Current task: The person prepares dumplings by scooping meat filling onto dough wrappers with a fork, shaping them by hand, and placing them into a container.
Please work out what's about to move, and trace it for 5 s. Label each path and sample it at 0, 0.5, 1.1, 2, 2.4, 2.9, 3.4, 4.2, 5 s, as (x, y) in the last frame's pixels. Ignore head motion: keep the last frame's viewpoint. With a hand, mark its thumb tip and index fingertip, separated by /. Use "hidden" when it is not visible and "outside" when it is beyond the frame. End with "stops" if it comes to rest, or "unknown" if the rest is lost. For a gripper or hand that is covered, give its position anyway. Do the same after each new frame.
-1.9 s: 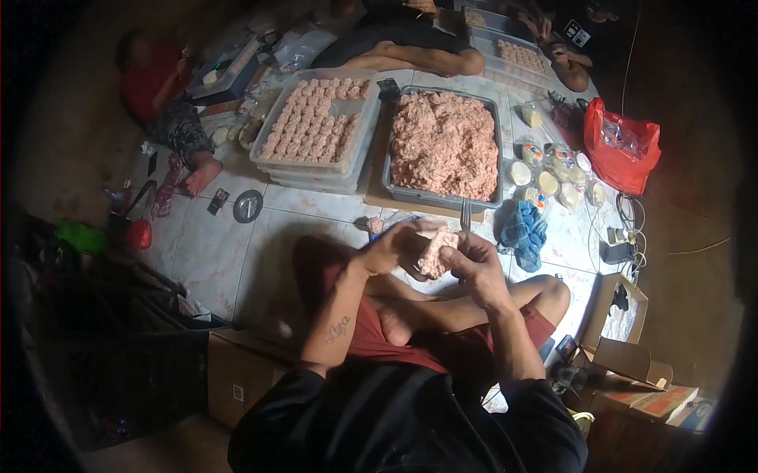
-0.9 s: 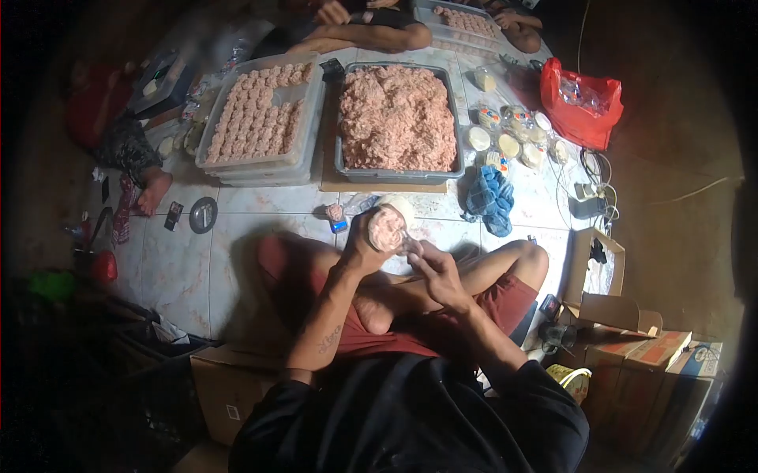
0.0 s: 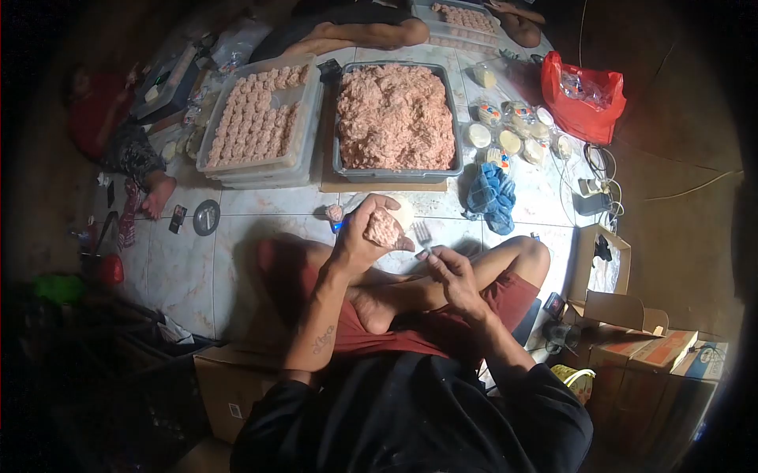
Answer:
metal fork: (425, 240) (427, 243) (417, 235) (399, 230) (414, 223) (412, 228) (428, 153) (420, 218) (438, 173)
meat dumpling: (381, 228) (373, 226) (383, 217) (375, 220) (376, 219) (376, 220) (381, 236) (372, 229) (329, 220)
left hand: (413, 246)/(392, 217) (408, 250)/(393, 222) (409, 230)/(392, 214) (395, 226)/(381, 212) (401, 236)/(388, 220) (402, 226)/(388, 210) (406, 248)/(391, 233) (402, 243)/(388, 223) (362, 233)/(346, 223)
right hand: (431, 257)/(421, 258) (433, 261)/(427, 258) (447, 250)/(439, 238) (434, 234)/(427, 226) (439, 239)/(437, 235) (442, 248)/(438, 240) (442, 175)/(443, 171) (440, 243)/(439, 239) (454, 182)/(456, 181)

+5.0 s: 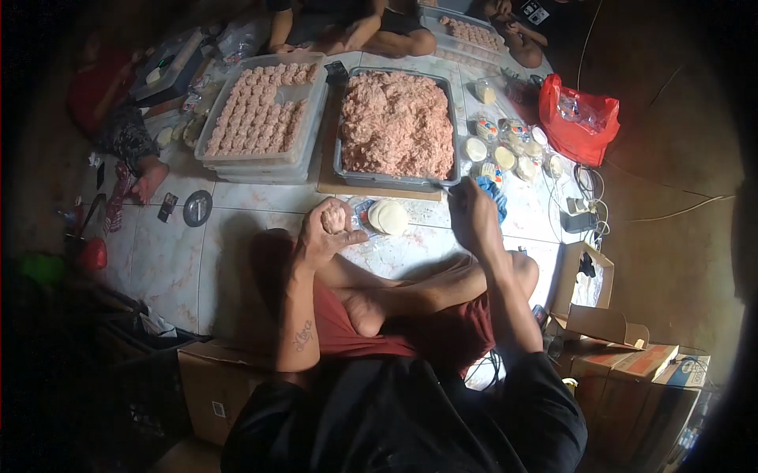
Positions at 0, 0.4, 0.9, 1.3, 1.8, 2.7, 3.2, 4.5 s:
metal fork: (442, 182) (445, 172) (448, 161) stops
meat dumpling: (334, 219) (258, 204) (284, 196) hidden hidden (313, 203) (312, 217) hidden
meat dumpling: (330, 213) (330, 213) (325, 215) (279, 86) (278, 96) stops
left hand: (365, 234)/(348, 224) (273, 190)/(280, 190) (271, 181)/(295, 187) (299, 177)/(317, 190) (306, 177)/(323, 194) (272, 183)/(295, 184) (288, 183)/(297, 186) (290, 178)/(296, 185)
right hand: (457, 192)/(458, 191) (412, 156)/(415, 153) (326, 220)/(326, 216) (279, 87)/(281, 82) (280, 85)/(284, 89) (319, 207)/(316, 197) (349, 198)/(349, 185) (296, 133)/(294, 125)

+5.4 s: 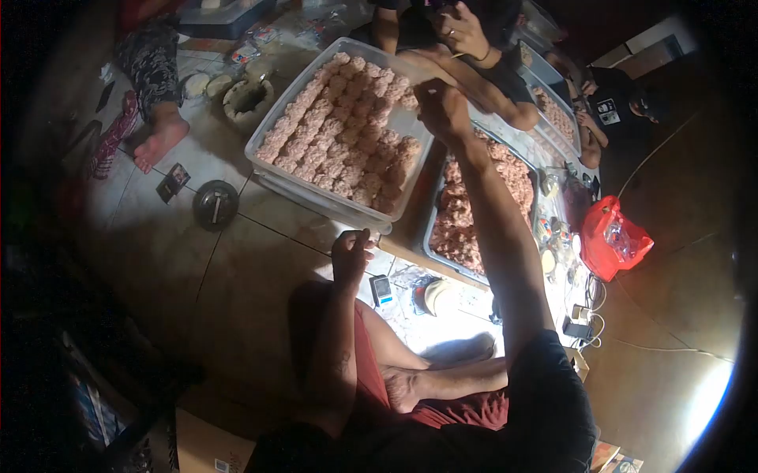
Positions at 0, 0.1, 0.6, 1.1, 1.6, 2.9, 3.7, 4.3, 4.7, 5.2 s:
metal fork: (517, 267) (517, 267) (517, 267) (532, 254) (513, 247) (504, 307) (466, 339) (507, 338) (479, 327) (490, 329)
meat dumpling: (410, 99) (429, 108) hidden hidden hidden hidden hidden hidden hidden hidden
round dough wrapper with filling: hidden hidden hidden hidden (447, 305) (507, 319) (464, 332) (471, 316) (463, 335) (460, 329)
left hand: (367, 229)/(367, 234) (366, 230)/(366, 235) (419, 270)/(405, 271) (445, 319)/(442, 316) (453, 318)/(446, 312) (480, 280)/(520, 277) (459, 290)/(486, 308) (467, 278)/(490, 295) (477, 287)/(489, 319) (449, 292)/(488, 306)
right hand: (426, 92)/(429, 87) (445, 112)/(443, 114) (554, 290)/(552, 291) (551, 270)/(551, 267) (517, 258)/(516, 255) (518, 328)/(518, 322) (489, 365)/(486, 359) (524, 365)/(526, 355) (505, 354)/(502, 346) (517, 356)/(511, 344)

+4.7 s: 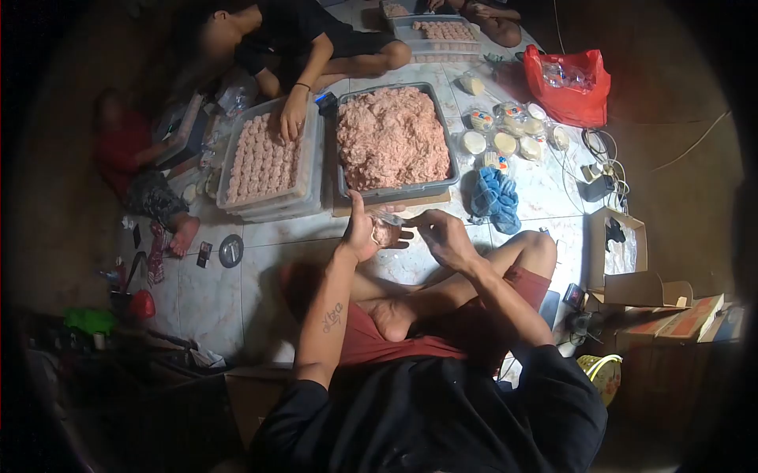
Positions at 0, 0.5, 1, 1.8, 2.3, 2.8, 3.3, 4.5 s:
metal fork: (399, 221) (413, 219) (400, 239) (418, 221) (414, 232) (409, 243) (404, 246) (415, 244)
round dough wrapper with filling: (381, 233) (378, 230) (369, 235) (376, 240) (381, 253) (382, 232) (370, 228) (374, 224)
left hand: (350, 189)/(407, 211) (341, 206)/(394, 200) (336, 219)/(376, 211) (346, 215)/(382, 218) (398, 259)/(402, 232) (410, 241)/(389, 224) (404, 238)/(382, 221) (404, 246)/(385, 215)
right hand: (426, 229)/(418, 224) (442, 226)/(426, 217) (426, 248)/(412, 237) (428, 230)/(431, 216) (384, 238)/(382, 236) (415, 256)/(409, 253) (412, 259)/(402, 262) (422, 263)/(412, 264)

